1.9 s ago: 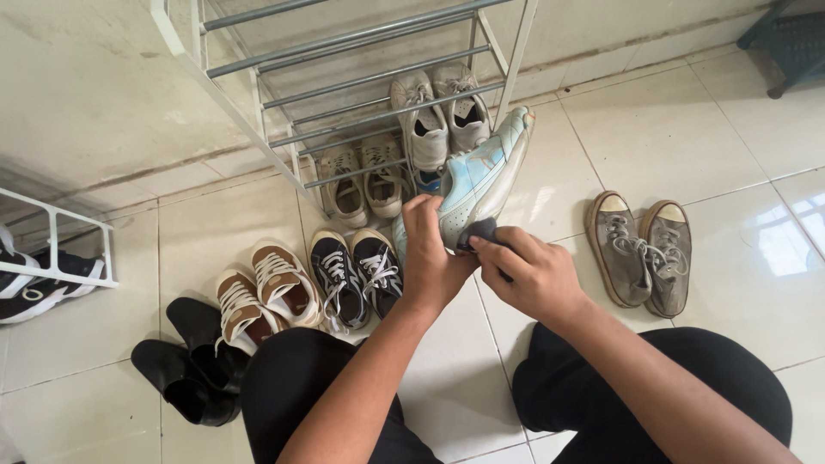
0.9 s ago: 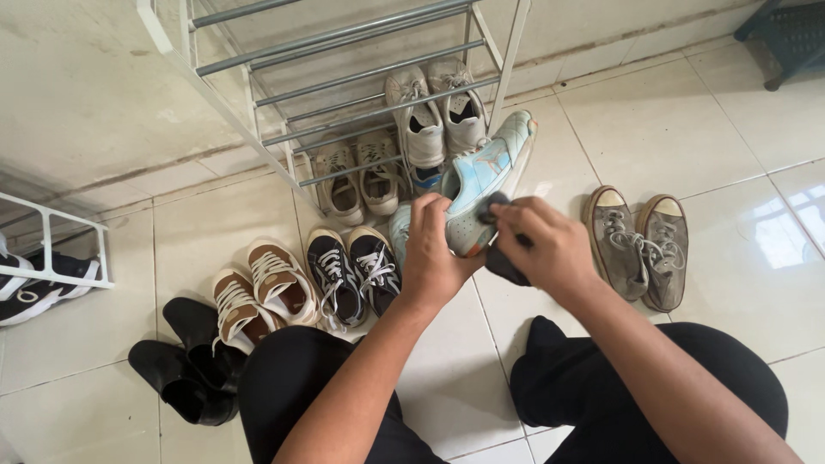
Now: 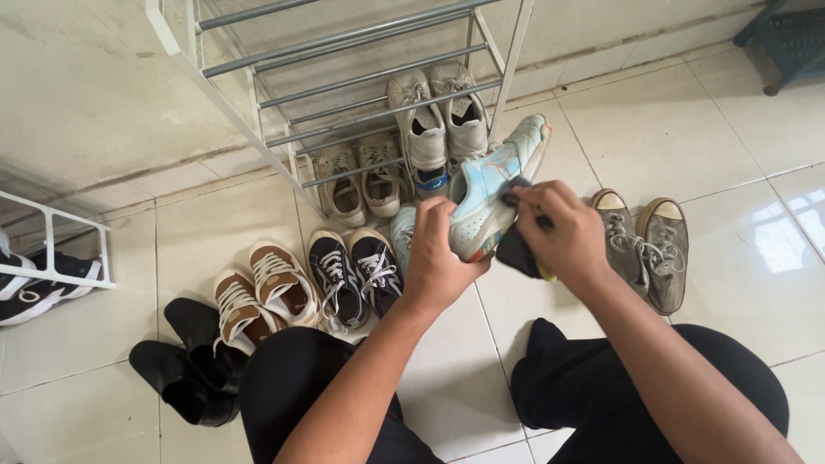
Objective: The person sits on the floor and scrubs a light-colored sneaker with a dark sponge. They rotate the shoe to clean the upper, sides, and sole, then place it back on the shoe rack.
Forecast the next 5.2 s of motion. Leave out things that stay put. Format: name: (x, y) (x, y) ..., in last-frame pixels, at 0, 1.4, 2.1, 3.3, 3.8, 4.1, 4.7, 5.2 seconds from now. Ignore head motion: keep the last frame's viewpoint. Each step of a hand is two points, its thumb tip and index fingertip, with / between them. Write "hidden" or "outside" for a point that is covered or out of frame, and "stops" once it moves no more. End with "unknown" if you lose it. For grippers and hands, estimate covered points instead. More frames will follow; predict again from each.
light blue sneaker: (492, 184) (478, 202) (484, 195) (457, 223) (433, 215) (441, 230) (434, 226) (441, 266)
dark sponge cloth with yellow patch: (518, 240) (478, 255) (487, 261) (516, 259) (474, 257) (474, 248) (472, 249) (450, 219)
left hand: (488, 253)/(456, 204) (478, 253)/(445, 207) (477, 253)/(451, 210) (491, 244)/(435, 186) (461, 198)/(414, 197) (444, 197)/(418, 204) (450, 197)/(418, 208) (412, 194)/(399, 210)
right hand: (521, 206)/(523, 200) (479, 266)/(469, 254) (484, 256)/(481, 245) (518, 210)/(515, 201) (477, 259)/(470, 220) (469, 236)/(460, 201) (464, 230)/(458, 190) (451, 239)/(436, 203)

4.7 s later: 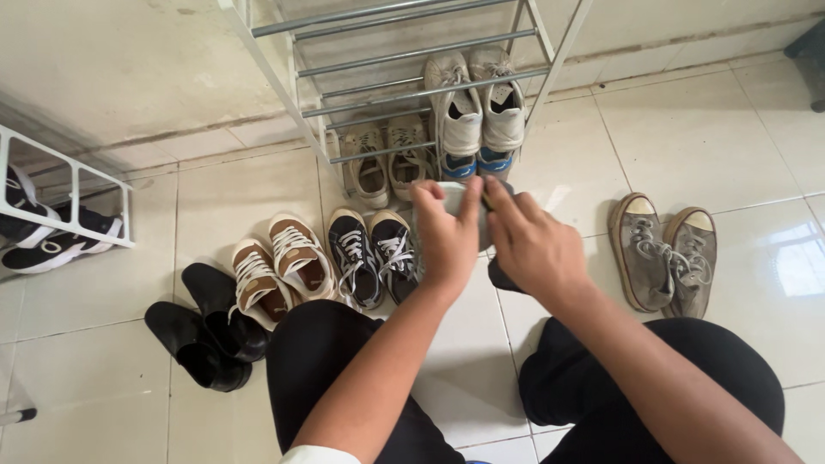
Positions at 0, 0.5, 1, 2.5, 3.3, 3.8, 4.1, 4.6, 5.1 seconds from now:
light blue sneaker: (460, 213) (462, 254) (486, 225) (469, 233) (467, 212) (462, 233) (488, 229) (462, 225) (475, 247)
dark sponge cloth with yellow patch: (498, 238) (479, 206) (520, 269) (485, 215) (496, 250) (485, 244) (533, 273) (511, 247) (521, 258)
left hand: (480, 185)/(445, 194) (439, 179)/(424, 195) (503, 202)/(481, 220) (445, 174)/(438, 206) (465, 187)/(444, 195) (443, 178)/(433, 191) (483, 198)/(469, 195) (438, 172)/(419, 172) (462, 174)/(445, 172)
right hand: (491, 218)/(489, 178) (476, 227)/(466, 188) (518, 206)/(508, 194) (483, 230)/(477, 185) (498, 201)/(487, 165) (481, 217)/(472, 180) (510, 192)/(502, 191) (503, 211)/(496, 182) (485, 246)/(508, 184)

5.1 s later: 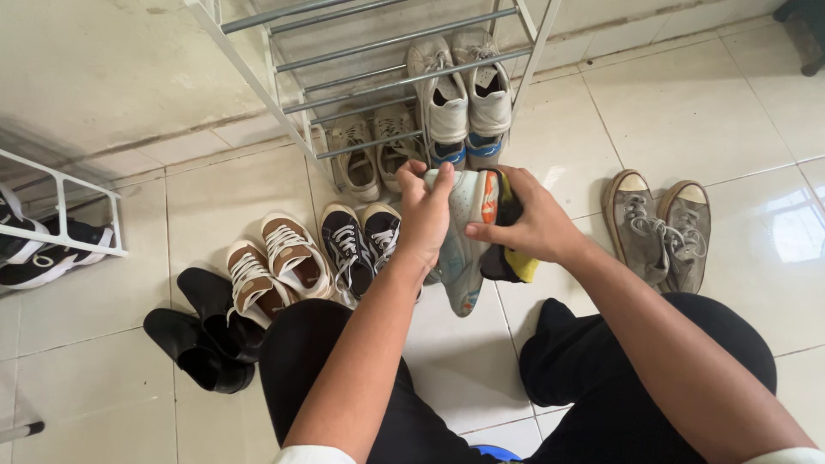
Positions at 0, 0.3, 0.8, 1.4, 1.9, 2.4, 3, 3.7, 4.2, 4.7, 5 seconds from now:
light blue sneaker: (463, 236) (477, 241) (464, 242) (461, 247) (456, 247) (458, 240) (434, 223) (446, 223) (472, 238) (435, 215) (471, 230)
dark sponge cloth with yellow patch: (509, 245) (524, 246) (514, 207) (481, 212) (488, 215) (507, 201) (479, 266) (482, 254) (504, 204) (478, 277) (520, 199)
left hand: (447, 163)/(430, 162) (489, 192)/(469, 182) (471, 171)/(442, 171) (440, 164)/(432, 174) (459, 172)/(441, 171) (444, 165)/(436, 172) (405, 142)/(403, 145) (419, 139)/(420, 143) (463, 162)/(454, 160) (407, 142)/(407, 144) (463, 165)/(460, 165)
right hand: (472, 234)/(494, 171) (514, 169)/(506, 167) (541, 155)/(514, 142) (472, 208)/(464, 169) (484, 193)/(479, 154) (504, 171)/(520, 125) (460, 241)/(448, 220) (467, 230)/(459, 209) (501, 187)/(492, 152) (470, 278)/(456, 261) (524, 188)/(529, 143)

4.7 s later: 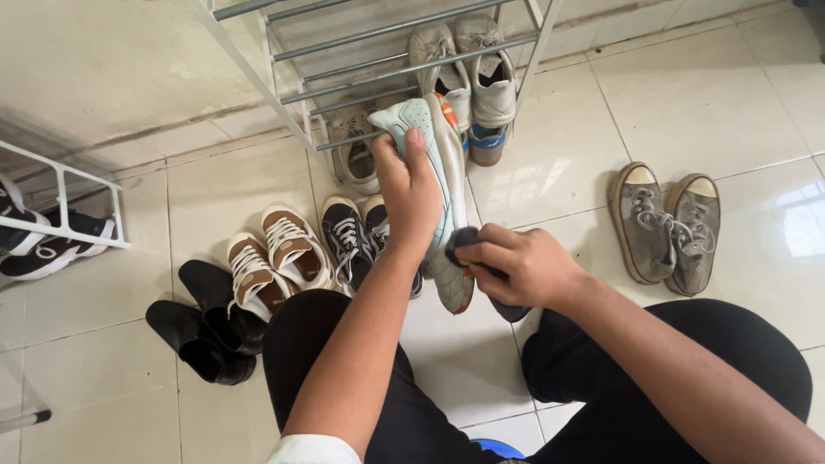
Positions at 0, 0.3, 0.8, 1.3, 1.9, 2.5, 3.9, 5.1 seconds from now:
light blue sneaker: (441, 206) (477, 222) (466, 225) (492, 236) (447, 215) (462, 227) (486, 227) (464, 219)
dark sponge cloth with yellow patch: (485, 271) (529, 191) (498, 241) (526, 189) (514, 272) (497, 244) (524, 187) (494, 221)
left hand: (412, 132)/(412, 133) (469, 156)/(467, 155) (424, 147)/(434, 152) (483, 164)/(482, 167) (405, 138)/(416, 137) (433, 149)/(433, 151) (476, 162)/(471, 160) (441, 147)/(447, 144)
right hand: (476, 271)/(462, 254) (533, 179)/(539, 132) (495, 229)/(474, 196) (533, 189)/(519, 143) (494, 246)/(467, 223) (493, 226)/(461, 190) (525, 178)/(512, 152) (499, 213)/(485, 187)

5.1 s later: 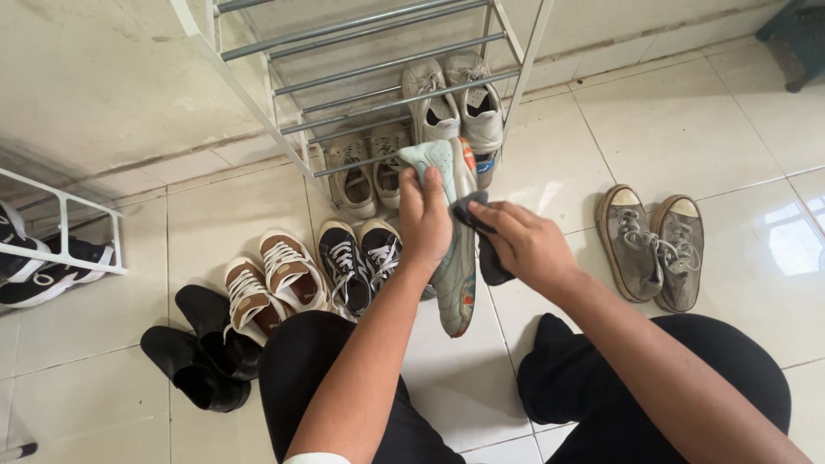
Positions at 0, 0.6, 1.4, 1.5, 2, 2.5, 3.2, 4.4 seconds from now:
light blue sneaker: (455, 237) (473, 244) (472, 243) (484, 251) (453, 237) (481, 252) (460, 231) (490, 252)
dark sponge cloth with yellow patch: (483, 238) (501, 206) (507, 199) (512, 204) (485, 263) (512, 221) (510, 245) (528, 229)
left hand: (430, 170)/(436, 168) (469, 182)/(463, 184) (455, 175)/(455, 177) (477, 185)/(471, 187) (416, 163)/(427, 170) (476, 182)/(474, 189) (439, 161)/(445, 165) (474, 190)/(487, 187)
right hand: (487, 231)/(472, 206) (502, 196)/(496, 155) (509, 187)/(510, 149) (509, 185)/(501, 154) (484, 255)/(465, 222) (512, 211)/(504, 176) (504, 226)/(487, 200) (503, 226)/(539, 146)

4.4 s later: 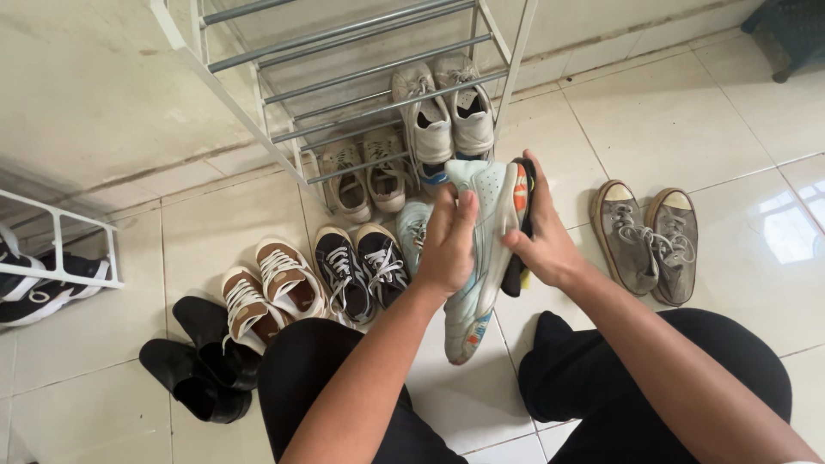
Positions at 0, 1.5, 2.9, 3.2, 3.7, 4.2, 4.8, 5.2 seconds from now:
light blue sneaker: (483, 255) (451, 163) (488, 158) (470, 154) (455, 157) (495, 171) (465, 163) (492, 178)
dark sponge cloth with yellow patch: (521, 232) (494, 275) (531, 179) (495, 226) (511, 264) (532, 203) (506, 269) (530, 198)
left hand: (466, 195)/(479, 191) (443, 195)/(443, 198) (471, 209)/(455, 188) (460, 201)/(452, 197) (446, 193)/(441, 190) (479, 215)/(463, 198) (453, 196)/(445, 183) (475, 215)/(469, 204)
right hand: (496, 229)/(530, 149) (476, 263)/(453, 243) (533, 174)/(525, 144) (499, 221)/(478, 184) (494, 239)/(472, 213) (534, 191)/(529, 157) (491, 248)/(469, 227) (540, 186)/(531, 151)

